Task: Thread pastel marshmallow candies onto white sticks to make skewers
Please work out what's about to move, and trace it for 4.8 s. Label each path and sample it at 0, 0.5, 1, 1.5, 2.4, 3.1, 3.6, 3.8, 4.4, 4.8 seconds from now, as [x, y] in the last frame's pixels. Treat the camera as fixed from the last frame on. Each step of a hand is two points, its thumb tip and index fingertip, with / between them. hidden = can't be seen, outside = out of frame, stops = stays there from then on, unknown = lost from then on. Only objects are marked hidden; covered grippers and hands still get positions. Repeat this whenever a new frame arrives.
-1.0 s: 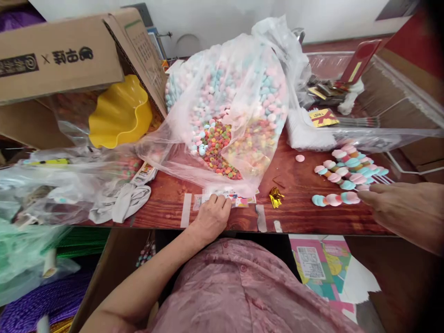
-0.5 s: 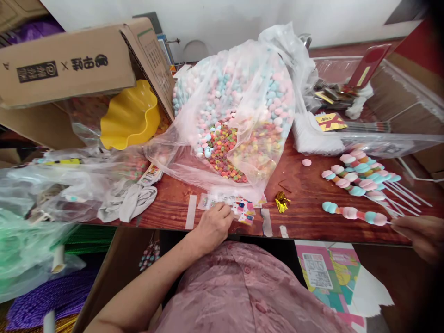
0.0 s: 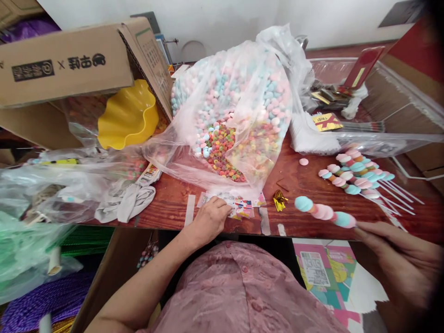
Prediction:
pink and blue marshmallow skewer: hidden [273, 211] [273, 213] [284, 220] [256, 229] [253, 222] [251, 221] [247, 227] [273, 219] [266, 214]
printed clear candy wrapper: [239, 208] [238, 209] [242, 208] [240, 201] [253, 197] [237, 182] [242, 188] [226, 187] [239, 207] [237, 206]
left hand: [228, 211]/[231, 215] [233, 208]/[233, 213] [233, 211]/[236, 215] [233, 199]/[233, 201] [254, 207]/[256, 214] [244, 196]/[241, 199] [248, 201]/[249, 204] [231, 197]/[232, 194] [228, 208]/[230, 213] [231, 207]/[231, 213]

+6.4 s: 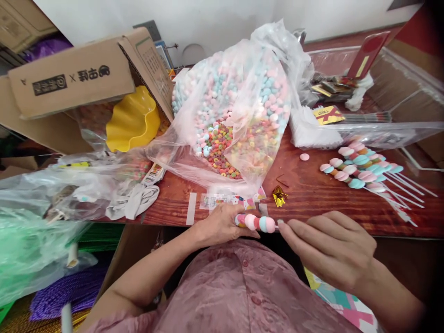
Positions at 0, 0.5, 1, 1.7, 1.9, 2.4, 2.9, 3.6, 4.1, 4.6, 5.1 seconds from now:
pink and blue marshmallow skewer: [254, 223] [248, 222] [240, 216] [234, 209] [243, 210] [251, 228] [236, 234] [249, 200] [251, 198] [243, 199] [252, 209]
printed clear candy wrapper: [241, 220] [243, 222] [240, 216] [236, 207] [243, 209] [251, 228] [236, 234] [251, 199] [251, 200] [246, 199] [254, 210]
gold twist tie: hidden hidden hidden hidden hidden hidden hidden hidden [254, 195] [239, 194] [251, 203]
left hand: [259, 237]/[256, 225] [252, 237]/[248, 218] [260, 239]/[256, 221] [243, 196]/[237, 201] [244, 195]/[242, 199] [255, 208]/[253, 220] [265, 222]/[254, 234] [254, 201]/[254, 206] [257, 197]/[256, 206] [247, 200]/[247, 209] [255, 211]/[248, 223]
right hand: [295, 240]/[277, 236] [284, 222]/[276, 231] [269, 212]/[258, 215] [255, 204]/[249, 196] [246, 209]/[246, 208] [255, 205]/[248, 206] [270, 214]/[255, 214] [284, 177]/[281, 182] [269, 197]/[257, 196] [251, 205]/[252, 197] [253, 213]/[256, 219]

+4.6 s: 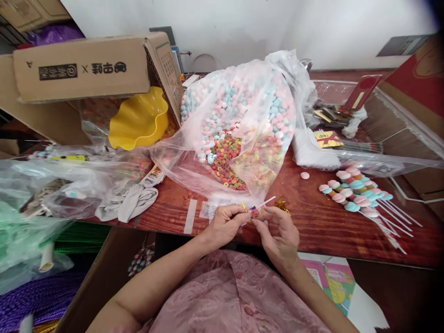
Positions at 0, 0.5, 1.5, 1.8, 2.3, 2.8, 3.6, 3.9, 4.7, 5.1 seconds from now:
pink and blue marshmallow skewer: [248, 213] [257, 224] [253, 208] [252, 202] [227, 222] hidden hidden hidden hidden hidden
printed clear candy wrapper: [251, 213] [260, 225] [255, 212] [253, 207] [229, 222] hidden hidden hidden hidden hidden
gold twist tie: [244, 207] [256, 218] [251, 223] [249, 226] hidden hidden hidden hidden hidden hidden
pink and blue marshmallow skewer: [339, 198] [339, 198] [339, 198] [339, 198] [339, 198] [339, 198] [339, 198] [321, 205] [271, 223] [267, 218]
left hand: [253, 215]/[251, 223] [261, 227]/[252, 238] [250, 227]/[244, 228] [261, 216]/[264, 225] [232, 232]/[235, 229] [161, 257]/[169, 248] [236, 214]/[235, 219] [231, 213]/[232, 219] [228, 214]/[231, 214] [229, 211]/[229, 215]
right hand: [256, 220]/[258, 211] [259, 228]/[260, 235] [263, 226]/[262, 232] [256, 227]/[261, 237] [232, 228]/[235, 237] [245, 240]/[242, 248] [364, 213]/[365, 219] unknown

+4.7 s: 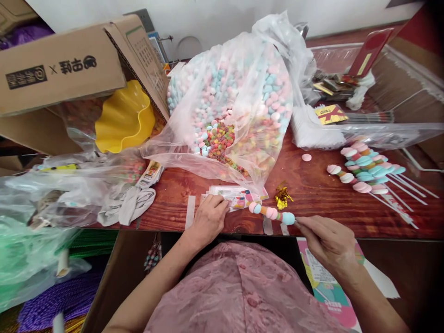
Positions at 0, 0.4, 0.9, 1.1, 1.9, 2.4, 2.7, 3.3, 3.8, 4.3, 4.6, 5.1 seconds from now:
pink and blue marshmallow skewer: [271, 213] [266, 208] [257, 218] [257, 218] [246, 226] [242, 221] [243, 214] [239, 222] [253, 234] [243, 220] [242, 216] [234, 240]
printed clear candy wrapper: [237, 202] [237, 201] [238, 210] [237, 211] [238, 219] [236, 217] [237, 210] [238, 220] [251, 231] [244, 214] [244, 210] [234, 236]
left hand: [227, 207]/[231, 206] [228, 204]/[229, 208] [233, 211]/[235, 214] [237, 215]/[240, 211] [245, 225]/[241, 220] [240, 228]/[241, 221] [233, 214]/[228, 211] [246, 224]/[241, 222] [262, 220]/[260, 233] [250, 203]/[252, 202] [244, 205]/[248, 198] [250, 220]/[247, 230]
right hand: [299, 224]/[296, 222] [295, 221]/[289, 218] [296, 227]/[283, 224] [294, 224]/[280, 222] [265, 223]/[263, 229] [269, 212]/[264, 215] [276, 208]/[271, 215] [254, 220]/[253, 225] [250, 207]/[236, 198] [253, 208]/[253, 211] [242, 214]/[245, 214] [252, 206]/[248, 211]

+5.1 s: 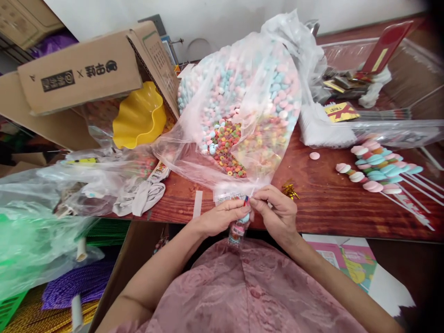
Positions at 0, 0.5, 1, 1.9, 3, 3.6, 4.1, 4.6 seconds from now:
pink and blue marshmallow skewer: [239, 227] [248, 228] [238, 237] [243, 206] [251, 204] [247, 205] [245, 205] [258, 212]
printed clear candy wrapper: [239, 227] [248, 228] [238, 237] [243, 206] [251, 204] [248, 204] [249, 203] [260, 212]
gold twist tie: hidden hidden hidden hidden [283, 189] [247, 195] [245, 194] [257, 204]
left hand: [255, 212]/[252, 223] [261, 234]/[247, 239] [258, 229]/[251, 238] [250, 205]/[251, 207] [257, 204]/[263, 207] [251, 204]/[257, 206] [250, 200]/[254, 206] [260, 214]/[261, 224]
right hand: [258, 199]/[253, 204] [262, 222]/[262, 228] [266, 227]/[257, 230] [299, 173]/[301, 178] [288, 193]/[281, 188] [258, 208]/[248, 202] [259, 209]/[259, 204] unknown

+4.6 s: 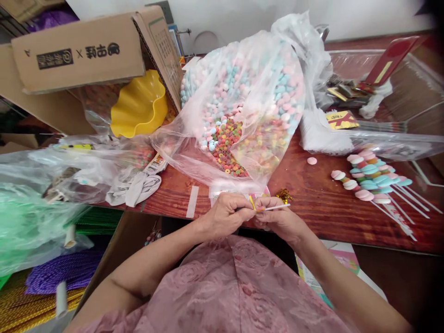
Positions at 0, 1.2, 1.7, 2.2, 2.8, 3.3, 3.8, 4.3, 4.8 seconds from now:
pink and blue marshmallow skewer: [253, 211] hidden [249, 248] [142, 246] hidden hidden hidden hidden hidden
printed clear candy wrapper: [254, 211] hidden [249, 248] [142, 246] hidden hidden hidden hidden hidden
pink and white marshmallow skewer: [351, 185] [351, 185] [351, 185] [351, 185] [351, 185] [323, 199] [290, 213] [269, 208] [259, 209]
left hand: [254, 213]/[254, 222] [261, 226]/[256, 240] [250, 213]/[256, 193] [137, 261]/[148, 254] [239, 199]/[242, 201] [236, 203]/[239, 204] [228, 200]/[233, 202] [239, 201]/[239, 204] [248, 214]/[248, 201]

